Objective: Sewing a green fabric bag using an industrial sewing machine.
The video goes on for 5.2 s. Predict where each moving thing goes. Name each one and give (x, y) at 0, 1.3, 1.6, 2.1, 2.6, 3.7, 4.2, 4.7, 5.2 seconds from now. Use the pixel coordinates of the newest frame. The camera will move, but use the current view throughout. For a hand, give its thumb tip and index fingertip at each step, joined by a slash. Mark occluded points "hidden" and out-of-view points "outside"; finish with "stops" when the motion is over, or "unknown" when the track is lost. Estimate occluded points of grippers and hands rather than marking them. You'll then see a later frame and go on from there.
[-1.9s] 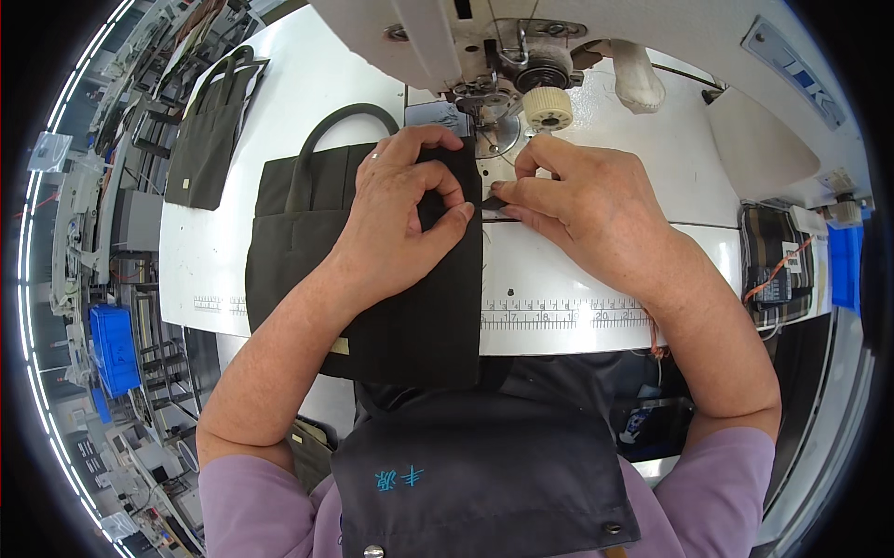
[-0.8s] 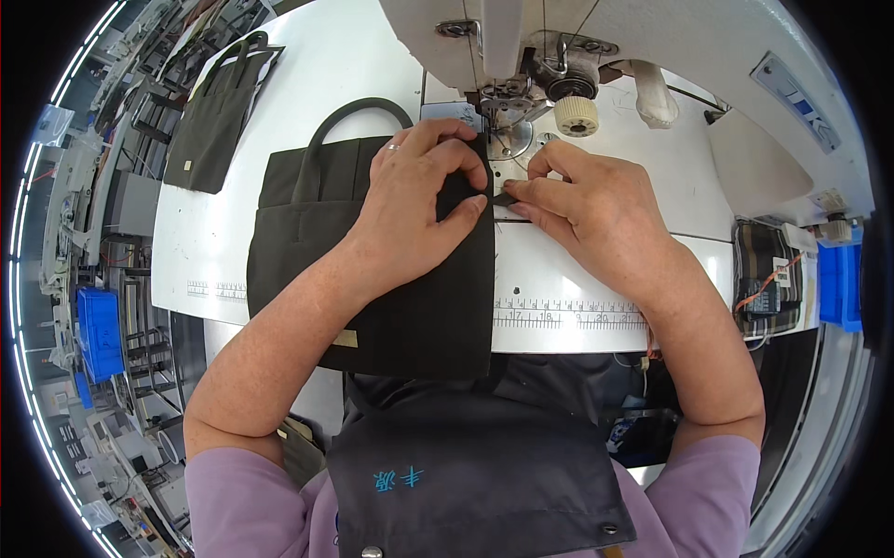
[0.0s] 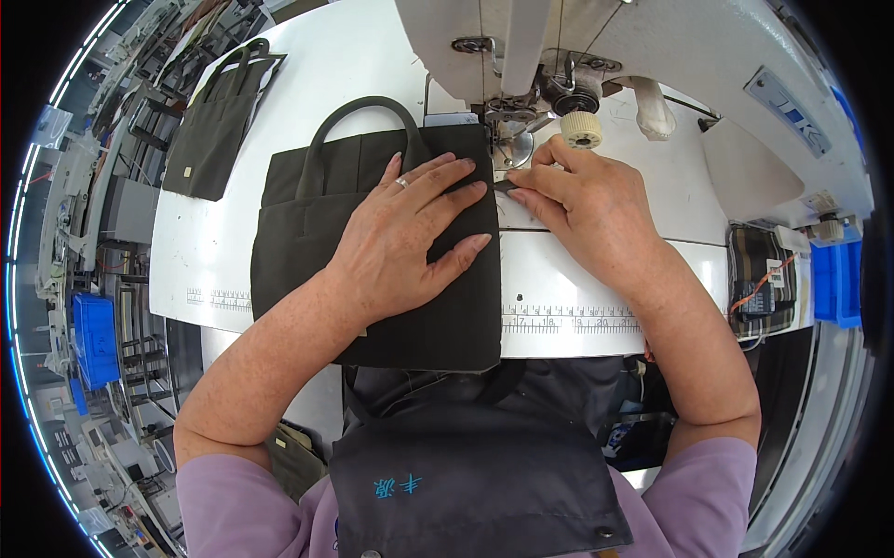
dark green fabric bag with handles: (377, 244) (384, 204) (384, 200) (384, 194) (380, 196) (383, 184) stops
black thread snips on an orange cord: (531, 191) (539, 193) (540, 189) (618, 142) (631, 109) (582, 155) (543, 164) (537, 172) (525, 178)
left hand: (470, 239)/(477, 187) (484, 190)/(487, 139) (483, 186)/(486, 136) (485, 181)/(481, 135) (481, 188)/(479, 139) (480, 173)/(478, 127) (499, 220)/(470, 196) (459, 188)/(438, 193) (450, 189)/(446, 196)
right hand: (518, 197)/(523, 179) (540, 194)/(512, 149) (535, 191)/(512, 149) (566, 115)/(559, 114) (587, 90)/(567, 104) (537, 142)/(550, 136) (534, 169)/(537, 151) (523, 178)/(524, 163) (517, 180)/(523, 169)

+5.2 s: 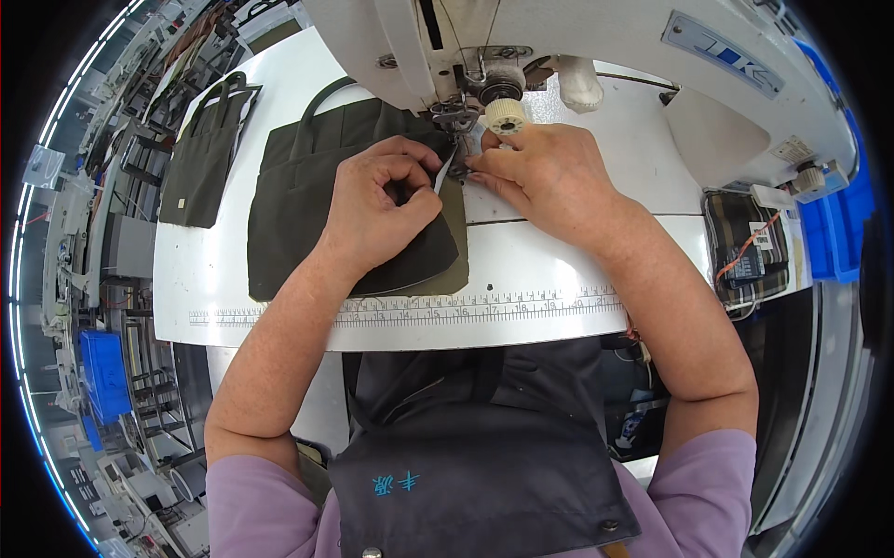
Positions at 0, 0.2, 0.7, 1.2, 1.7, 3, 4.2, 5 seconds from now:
dark green fabric bag with handles: (358, 195) (356, 195) (358, 193) (356, 194) (356, 193) (353, 186) (347, 159) (346, 157)
black thread snips on an orange cord: (489, 174) (488, 174) (492, 169) (499, 166) (502, 163) (507, 202) (524, 167) (518, 207)
left hand: (419, 194)/(417, 201) (420, 190)/(419, 197) (426, 192)/(422, 198) (428, 195)/(432, 187) (448, 221)/(447, 183) (452, 239)/(455, 181) (453, 196)/(445, 153) (436, 217)/(440, 206)
right hand: (481, 178)/(486, 166) (490, 178)/(491, 169) (492, 176)/(494, 168) (505, 181)/(501, 176) (504, 184)/(500, 177) (504, 208)/(476, 170) (521, 173)/(501, 147) (503, 212)/(486, 195)

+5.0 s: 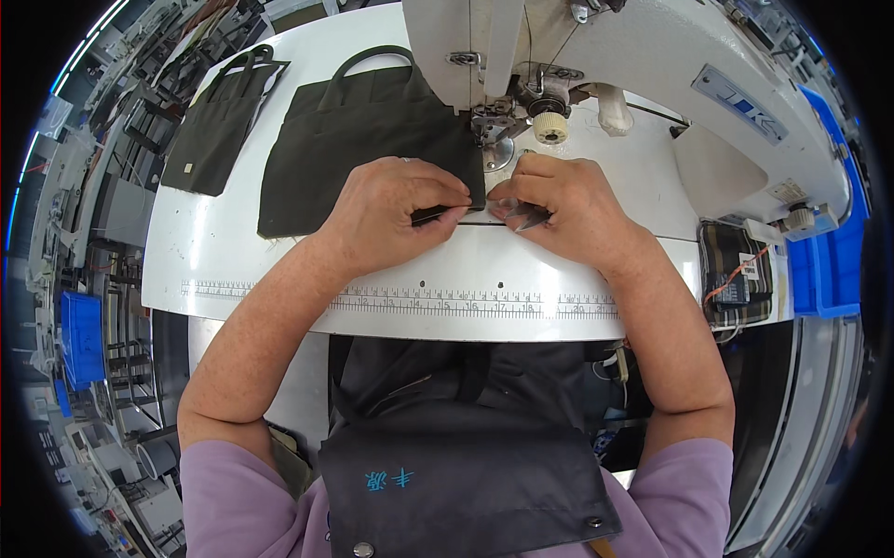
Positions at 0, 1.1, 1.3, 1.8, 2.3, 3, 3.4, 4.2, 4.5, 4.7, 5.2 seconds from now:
dark green fabric bag with handles: (374, 144) (377, 146) (376, 146) (370, 144) (373, 141) (376, 105) (377, 104) (371, 236) stops
black thread snips on an orange cord: (531, 215) (540, 238) (536, 227) (526, 231) (541, 237) (527, 200) (530, 198) (528, 193) (528, 193) (527, 194) (536, 190)
left hand: (454, 214)/(459, 204) (459, 235)/(468, 221) (462, 231)/(464, 221) (444, 217)/(460, 194) (421, 231)/(467, 223) (420, 158)/(470, 150) (418, 155)/(470, 148) (449, 210)/(467, 170) (456, 220)/(476, 171) (455, 212)/(476, 164) (463, 207)/(484, 159)
right hand: (515, 218)/(503, 200) (514, 240)/(506, 227) (509, 234)/(499, 208) (500, 216)/(491, 203) (503, 236)/(502, 224) (517, 206)/(496, 162) (519, 203)/(498, 161) (518, 202)/(496, 159) (522, 202)/(493, 157) (520, 198)/(492, 154) (527, 196)/(508, 163)

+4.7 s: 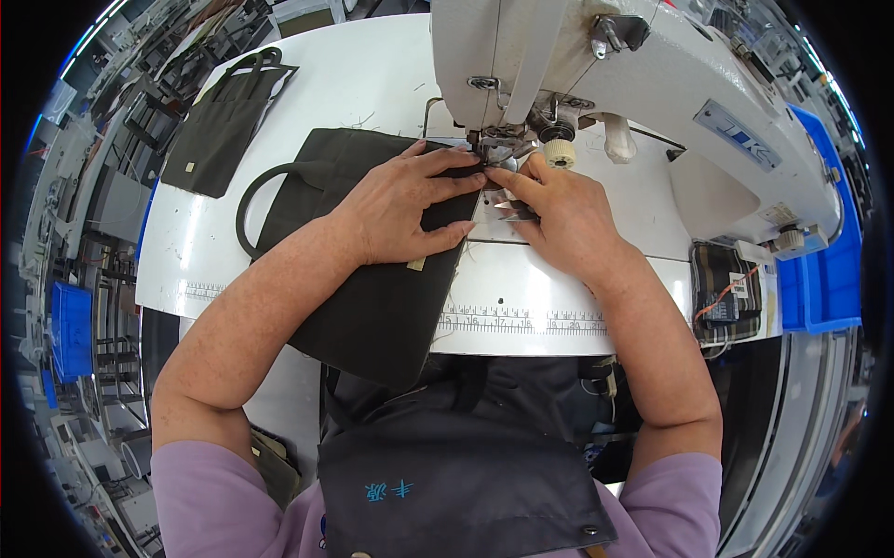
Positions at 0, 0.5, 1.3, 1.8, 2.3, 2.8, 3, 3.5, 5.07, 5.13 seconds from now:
dark green fabric bag with handles: (370, 244) (372, 247) (377, 275) (385, 271) (388, 266) (378, 277) (377, 273) (383, 267) (390, 139) (392, 138)
black thread snips on an orange cord: (527, 212) (536, 208) (592, 192) stops
left hand: (456, 227)/(479, 181) (464, 223)/(486, 176) (459, 402)/(478, 302) (423, 368)/(434, 356) (439, 385)/(463, 363) (407, 367)/(425, 356) (356, 334)/(378, 301) (429, 361)/(456, 311) (466, 166)/(464, 147) (462, 170)/(463, 149)
right hand: (520, 216)/(495, 172) (526, 214)/(509, 181) (546, 328)/(553, 306) (448, 370)/(448, 379) (458, 391)/(466, 401) (476, 385)/(465, 372) (480, 386)/(471, 377) (484, 382)/(474, 375) (491, 219)/(497, 216) (489, 216)/(493, 212)

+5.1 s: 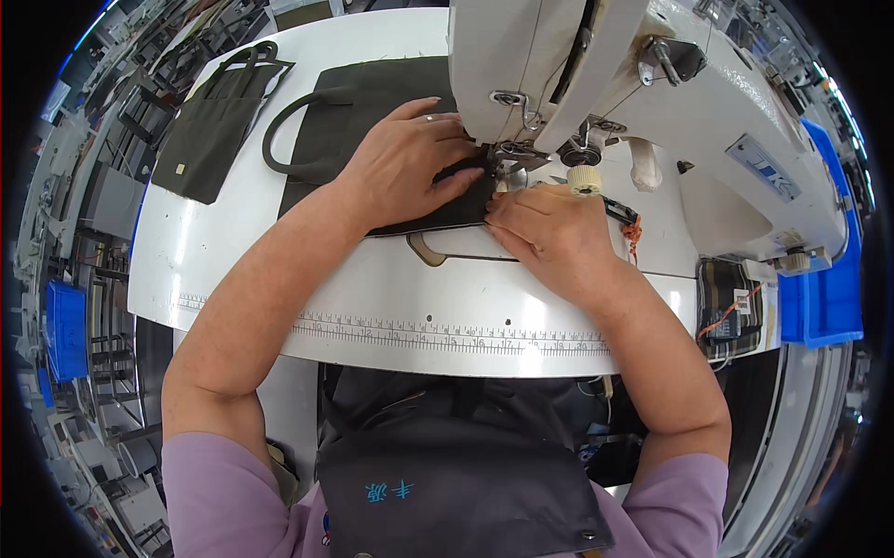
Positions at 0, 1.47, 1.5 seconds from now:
dark green fabric bag with handles: (394, 142) (374, 129) (368, 133)
left hand: (468, 177)/(469, 154) (428, 192)/(480, 173) (429, 198)/(481, 175)
right hand: (497, 227)/(501, 225) (512, 211)/(508, 189) (512, 210)/(507, 189)

